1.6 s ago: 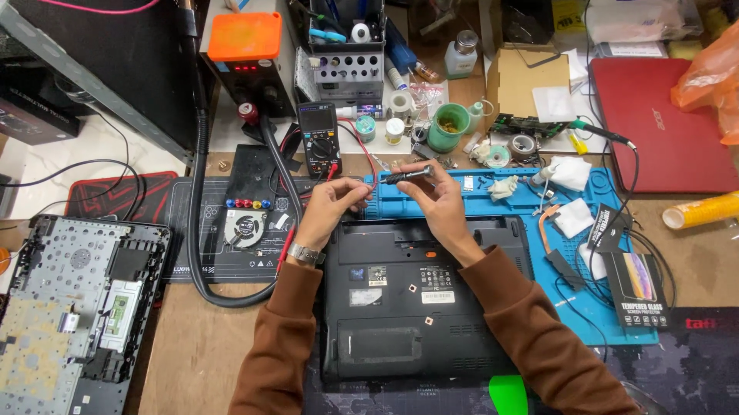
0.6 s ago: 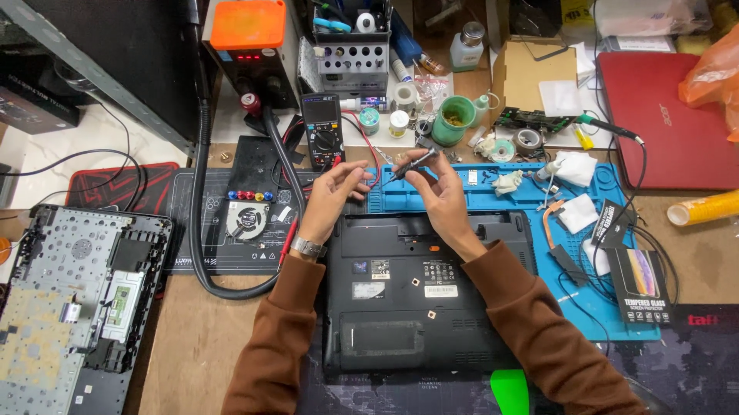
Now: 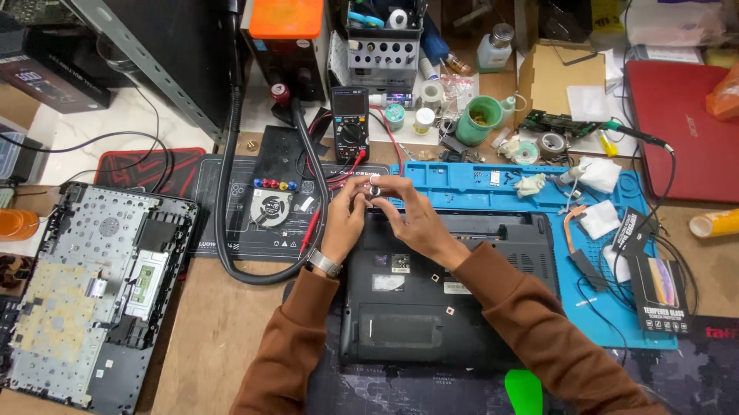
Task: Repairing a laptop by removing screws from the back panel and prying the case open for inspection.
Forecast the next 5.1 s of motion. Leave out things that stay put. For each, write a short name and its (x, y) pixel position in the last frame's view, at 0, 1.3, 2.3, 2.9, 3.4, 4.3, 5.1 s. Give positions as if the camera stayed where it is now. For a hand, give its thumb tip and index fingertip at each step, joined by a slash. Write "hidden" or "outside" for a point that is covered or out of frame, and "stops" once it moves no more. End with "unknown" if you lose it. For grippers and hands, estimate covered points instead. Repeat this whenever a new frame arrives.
black precision screwdriver with silver cap: (373, 191) (372, 189) (374, 189) (363, 188) (359, 192) (450, 156) (419, 182)
left hand: (360, 196)/(373, 178) (359, 203)/(376, 178) (359, 201)/(380, 180) (364, 199)/(382, 185) (360, 201)/(377, 187) (366, 198)/(384, 184) (383, 201)/(385, 184)
right hand: (376, 201)/(375, 179) (372, 195)/(370, 186) (377, 194)/(378, 187) (361, 203)/(369, 163) (358, 203)/(359, 188) (440, 161)/(445, 151) (410, 191)/(412, 176)

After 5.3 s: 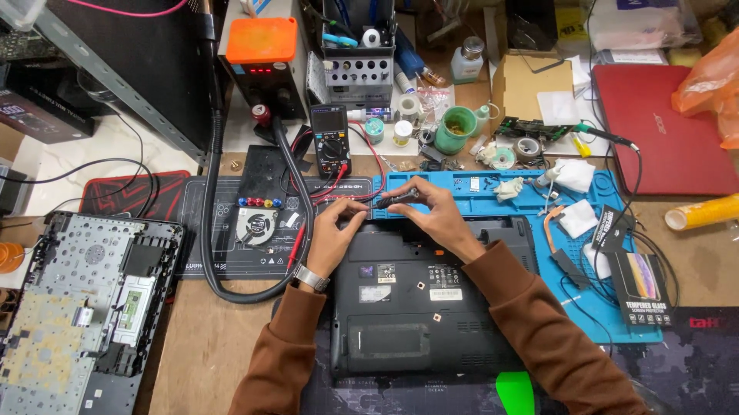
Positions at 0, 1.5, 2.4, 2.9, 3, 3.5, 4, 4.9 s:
black precision screwdriver with silver cap: (397, 198) (399, 194) (398, 196) (400, 194) (398, 195) (398, 197) (412, 189) (542, 198)
left hand: (366, 213)/(369, 206) (361, 208)/(371, 212) (362, 210)/(364, 208) (362, 210)/(364, 208) (364, 211)/(364, 208) (366, 212)/(365, 210) (371, 215)/(364, 200) (494, 239)/(486, 209)
right hand: (388, 209)/(389, 194) (389, 205)/(391, 191) (389, 205)/(392, 191) (390, 204)/(392, 189) (390, 205)/(392, 191) (388, 207)/(391, 194) (401, 197)/(402, 183) (528, 208)/(558, 187)

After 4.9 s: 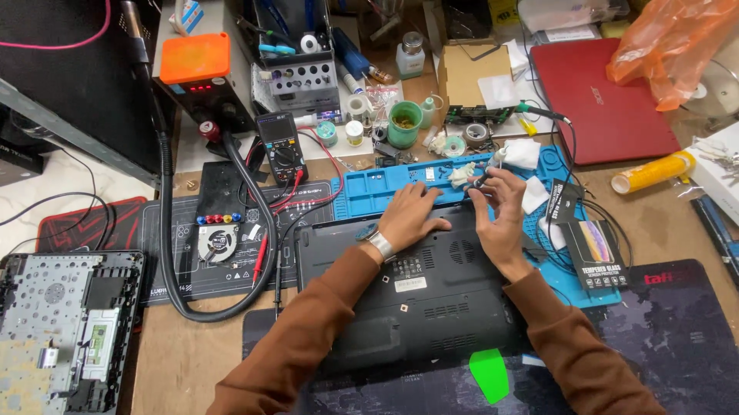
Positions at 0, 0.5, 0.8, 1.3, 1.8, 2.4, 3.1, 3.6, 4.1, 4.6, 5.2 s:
black precision screwdriver with silver cap: (484, 179) (478, 183) (469, 185) (467, 181) (467, 185) (468, 176) (447, 169) (444, 174) (441, 180) (432, 179) (411, 187)
left hand: (451, 224)/(440, 197) (452, 227)/(437, 204) (452, 228)/(438, 204) (451, 228)/(437, 204) (451, 229)/(437, 203) (449, 227)/(436, 193) (407, 196)/(401, 181) (404, 197)/(403, 183) (405, 195)/(403, 193) (398, 191)/(397, 194) (389, 226)/(380, 204)
right hand: (474, 190)/(496, 167) (464, 193)/(489, 173) (470, 183)/(482, 176) (468, 179)/(476, 173) (466, 182)/(477, 174) (464, 180)/(478, 163) (439, 174)/(443, 163) (437, 182)/(441, 168) (433, 188)/(436, 173) (426, 187)/(428, 174) (409, 199)/(420, 170)

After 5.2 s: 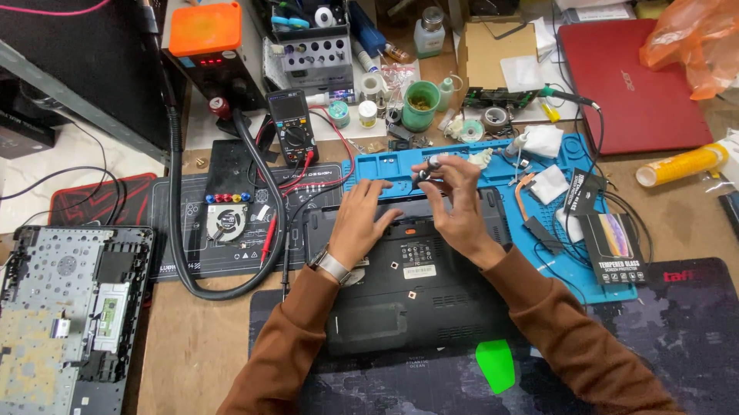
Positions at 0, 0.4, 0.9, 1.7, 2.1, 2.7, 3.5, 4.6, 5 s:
black precision screwdriver with silver cap: (426, 171) (418, 177) (416, 184) (414, 187) (416, 183) (422, 186) (553, 297) stops
left hand: (400, 211)/(391, 188) (403, 215)/(399, 197) (402, 214)/(398, 196) (404, 208)/(403, 191) (407, 198)/(414, 179) (416, 198)/(429, 186) (543, 298)/(553, 287) (546, 303)/(556, 292) (546, 303)/(556, 292)
right hand: (423, 183)/(436, 153) (417, 187)/(421, 167) (416, 184)/(423, 177) (411, 191)/(416, 185) (417, 182)/(421, 176) (422, 199)/(419, 171) (608, 391)/(620, 355) (601, 381)/(615, 360) (602, 380)/(617, 359)

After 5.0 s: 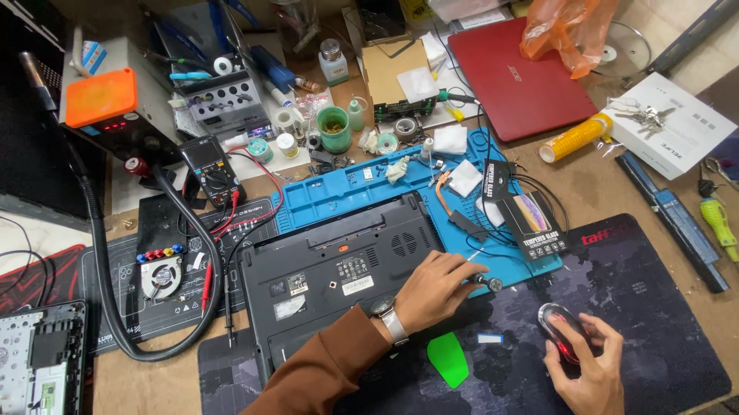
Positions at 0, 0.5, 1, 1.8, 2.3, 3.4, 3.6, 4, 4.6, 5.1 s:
black precision screwdriver with silver cap: (482, 280) (481, 279) (482, 280) (474, 268) (437, 257) (316, 177) (269, 128) (200, 66) (211, 71) hidden
left hand: (477, 285)/(483, 272) (477, 285)/(484, 272) (480, 285)/(483, 272) (475, 278)/(479, 263) (436, 267)/(438, 251) (246, 194)/(251, 185) stops
right hand: (551, 346)/(556, 323) (550, 344)/(555, 323) (552, 344)/(555, 324) (538, 337)/(566, 302) (442, 285)/(448, 257) (316, 177)/(317, 169) (266, 134)/(269, 124) (201, 71)/(197, 66) (215, 77)/(208, 73) (233, 75)/(206, 86)

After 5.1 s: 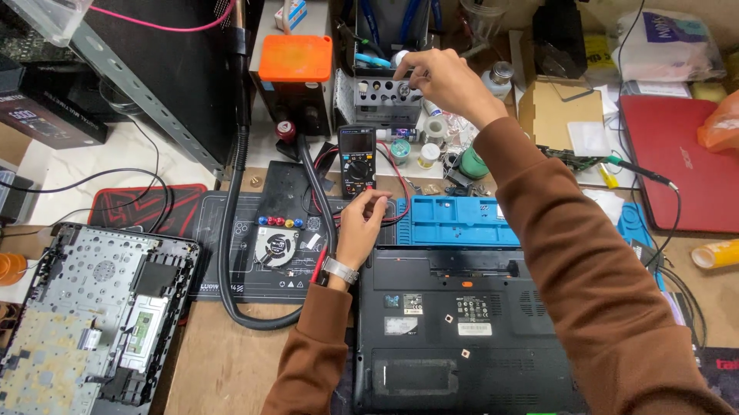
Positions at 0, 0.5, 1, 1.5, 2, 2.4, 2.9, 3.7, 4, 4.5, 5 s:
long black laptop battery with blue label: outside outside outside outside outside outside outside outside outside (531, 295) (467, 271)
left hand: (384, 199)/(393, 197) (385, 200)/(394, 198) (385, 202)/(395, 197) (402, 210)/(410, 205) (619, 278)/(618, 269) outside outside outside (623, 304)/(667, 303) (462, 281)/(482, 243) (405, 259)/(411, 236)
right hand: (429, 82)/(397, 84) (442, 107)/(442, 86) (439, 276)/(436, 261) (446, 278)/(442, 263) (651, 312)/(649, 296) outside outside outside (660, 313)/(617, 284) (511, 305)/(502, 257) (469, 286)/(465, 243)

